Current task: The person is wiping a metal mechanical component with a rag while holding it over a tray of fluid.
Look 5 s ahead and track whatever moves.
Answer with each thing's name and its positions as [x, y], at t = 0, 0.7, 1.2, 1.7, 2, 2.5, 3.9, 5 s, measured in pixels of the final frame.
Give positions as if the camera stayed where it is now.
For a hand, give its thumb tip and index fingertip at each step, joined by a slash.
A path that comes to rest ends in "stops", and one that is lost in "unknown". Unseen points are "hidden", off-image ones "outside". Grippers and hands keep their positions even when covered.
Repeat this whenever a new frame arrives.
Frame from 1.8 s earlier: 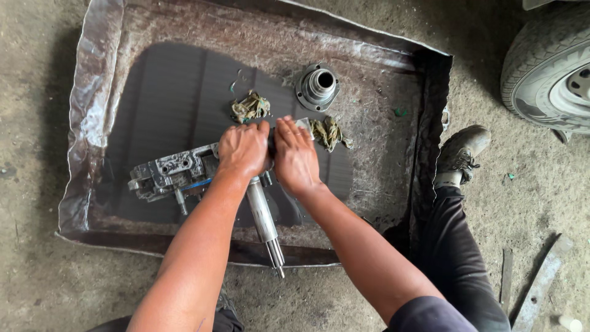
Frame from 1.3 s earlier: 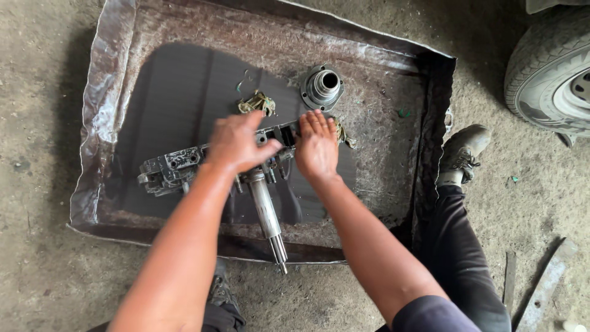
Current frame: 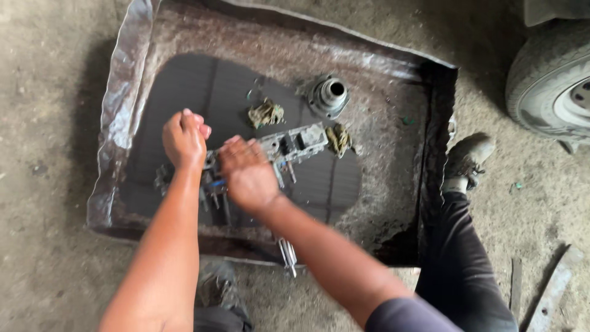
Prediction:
left hand: [186, 107]/[201, 118] [197, 112]/[206, 126] [200, 114]/[206, 129] [202, 113]/[200, 126] [209, 114]/[204, 131] [209, 114]/[202, 131] [217, 119]/[205, 132] [221, 120]/[210, 132]
right hand: [233, 169]/[231, 152] [276, 150]/[278, 128] [278, 145]/[281, 125] [293, 146]/[293, 125] [286, 164]/[291, 142] [299, 163]/[302, 152] [288, 138]/[298, 143] [287, 140]/[294, 142]

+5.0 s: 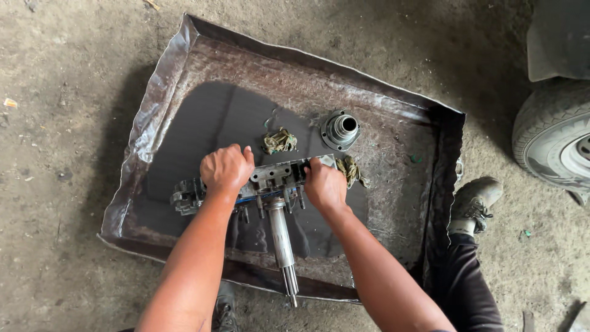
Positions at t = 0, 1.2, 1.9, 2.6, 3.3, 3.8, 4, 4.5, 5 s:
dark scouring pad: [307, 166] [313, 167] [310, 168] [310, 166] [311, 163] [311, 167] [317, 173] [314, 162] [315, 170]

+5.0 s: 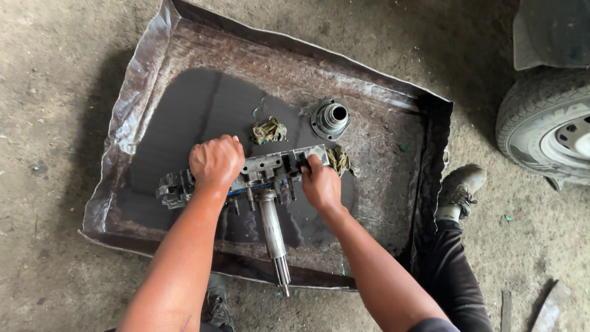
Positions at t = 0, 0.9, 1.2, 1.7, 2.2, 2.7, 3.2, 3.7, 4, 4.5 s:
dark scouring pad: [305, 163] [303, 152] [305, 152] [300, 160] [305, 167] [297, 159] [346, 225] [301, 214] [319, 182] [332, 177]
right hand: [303, 167]/[308, 163] [301, 155]/[308, 154] [304, 159]/[310, 157] [300, 163]/[307, 163] [302, 165]/[308, 165] [299, 160]/[305, 160] [352, 219]/[352, 218] [307, 208]/[304, 205] [320, 174]/[318, 174] [336, 173]/[338, 170]

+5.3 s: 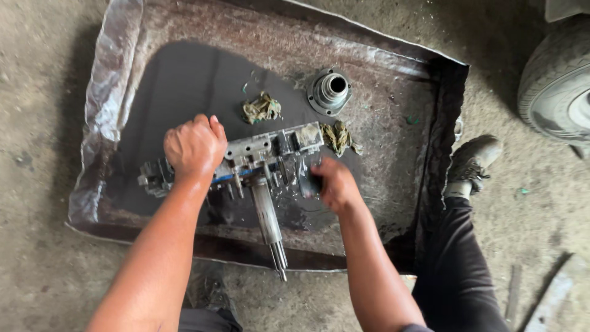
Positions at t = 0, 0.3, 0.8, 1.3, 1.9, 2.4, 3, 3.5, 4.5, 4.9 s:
dark scouring pad: [311, 182] [287, 139] [292, 139] [289, 130] [296, 127] [293, 139] [292, 136] [292, 136] [296, 142] [294, 141]
right hand: [313, 167]/[308, 162] [292, 138]/[298, 138] [296, 143]/[300, 139] [291, 137]/[295, 136] [297, 135]/[302, 133] [298, 143]/[302, 141] [295, 138]/[300, 134] [295, 138]/[299, 133] [293, 141]/[300, 138] [292, 143]/[298, 138]

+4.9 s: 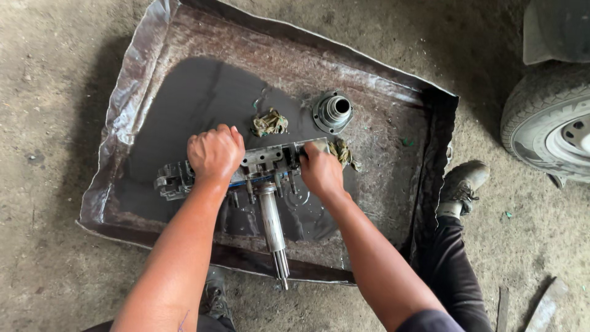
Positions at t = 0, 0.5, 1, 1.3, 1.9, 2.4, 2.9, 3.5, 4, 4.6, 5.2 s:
dark scouring pad: [303, 153] [304, 150] [301, 157] [299, 156] [317, 148] [313, 151] [312, 156] [319, 172] stops
right hand: [302, 155]/[307, 151] [302, 151]/[309, 149] [304, 159]/[309, 151] [300, 162]/[306, 158] [317, 147]/[330, 148] [316, 146]/[330, 147] [309, 155]/[323, 158] [321, 165]/[324, 167] stops

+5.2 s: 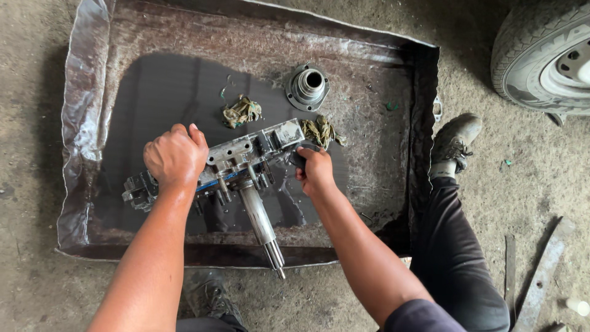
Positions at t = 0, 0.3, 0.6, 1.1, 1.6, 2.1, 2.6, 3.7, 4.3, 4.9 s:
dark scouring pad: [302, 155] [294, 160] [299, 159] [302, 156] [288, 160] [303, 150] [291, 157] [291, 158] [292, 159] [287, 162]
right hand: [302, 148]/[306, 150] [293, 150]/[297, 153] [296, 150]/[299, 150] [302, 148]/[306, 147] [291, 152]/[293, 152] [298, 146]/[301, 148] [289, 151]/[292, 152] stops

